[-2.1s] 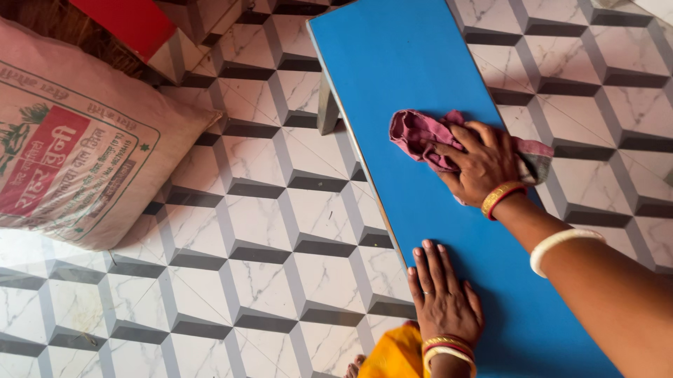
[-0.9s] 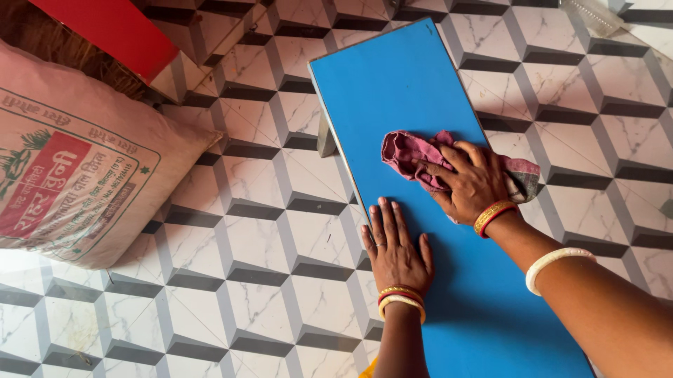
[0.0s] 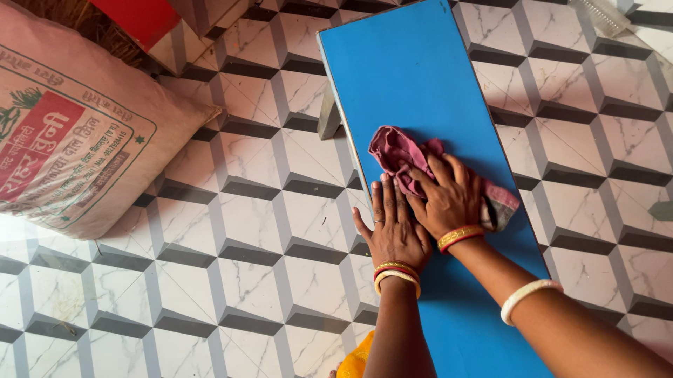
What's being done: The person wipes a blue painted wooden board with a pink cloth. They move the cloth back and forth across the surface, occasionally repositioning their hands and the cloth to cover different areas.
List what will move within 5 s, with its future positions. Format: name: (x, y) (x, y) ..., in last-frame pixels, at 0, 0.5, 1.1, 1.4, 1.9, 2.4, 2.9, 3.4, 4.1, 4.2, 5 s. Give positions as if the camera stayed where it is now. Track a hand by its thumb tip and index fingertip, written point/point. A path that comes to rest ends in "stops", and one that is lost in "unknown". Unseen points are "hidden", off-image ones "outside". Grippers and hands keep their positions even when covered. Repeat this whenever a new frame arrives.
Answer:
pink cloth: (423, 170) (412, 157) (365, 109) (362, 134) (364, 145) (351, 107) (357, 104) (449, 168) (446, 127) (441, 113) (405, 117)
left hand: (414, 222)/(392, 181) (411, 218)/(391, 183) (412, 214)/(388, 181) (407, 211)/(381, 182) (404, 209)/(381, 190) (404, 214)/(373, 183) (398, 207)/(367, 179) (405, 194)/(375, 160) (407, 171)/(377, 134) (408, 171)/(377, 133) (394, 171)/(372, 129)
right hand: (409, 192)/(413, 170) (401, 182)/(401, 158) (358, 140)/(348, 118) (360, 168)/(350, 153) (360, 176)/(355, 161) (342, 136)/(336, 117) (349, 132)/(345, 109) (429, 185)/(437, 166) (426, 148)/(436, 129) (423, 137)/(432, 118) (394, 143)/(398, 120)

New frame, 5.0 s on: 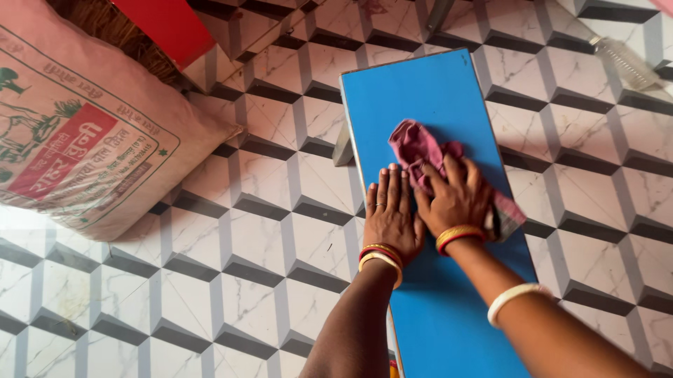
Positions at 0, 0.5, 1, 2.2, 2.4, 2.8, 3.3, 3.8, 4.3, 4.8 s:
pink cloth: (435, 164) (436, 173) (433, 127) (480, 185) (481, 180) (463, 137) (418, 96) (373, 126) (376, 139) (374, 142)
left hand: (419, 216)/(402, 172) (418, 228)/(407, 188) (431, 222)/(409, 182) (430, 224)/(406, 184) (429, 225)/(406, 185) (426, 226)/(403, 185) (436, 225)/(413, 184) (433, 219)/(409, 177) (430, 222)/(407, 184) (435, 236)/(411, 194)
right hand: (421, 187)/(428, 166) (419, 197)/(427, 178) (418, 150)/(425, 130) (452, 201)/(467, 186) (451, 194)/(466, 179) (436, 153)/(452, 134) (397, 121)/(407, 100) (369, 157)/(352, 138) (355, 175)/(367, 159) (359, 165)/(362, 153)

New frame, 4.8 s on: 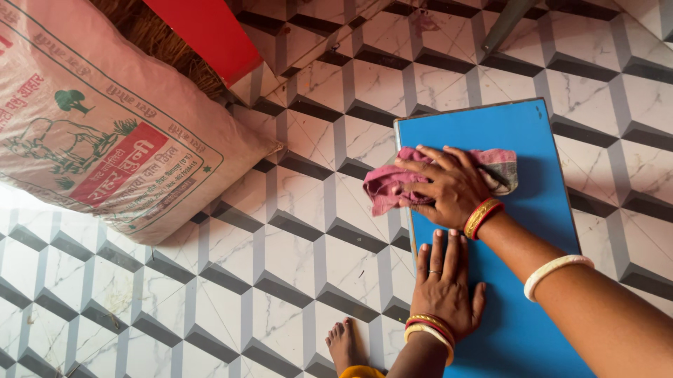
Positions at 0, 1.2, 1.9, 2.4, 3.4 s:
pink cloth: (421, 178) (530, 178) (526, 212) (515, 218) (498, 122)
left hand: (482, 283)/(457, 235) (479, 280)/(461, 233) (465, 250)/(446, 208) (457, 199)/(441, 162) (460, 199)/(445, 160)
right hand: (404, 202)/(407, 188) (506, 191)/(519, 174) (501, 223)/(515, 207) (494, 225)/(508, 210) (469, 130)/(480, 116)

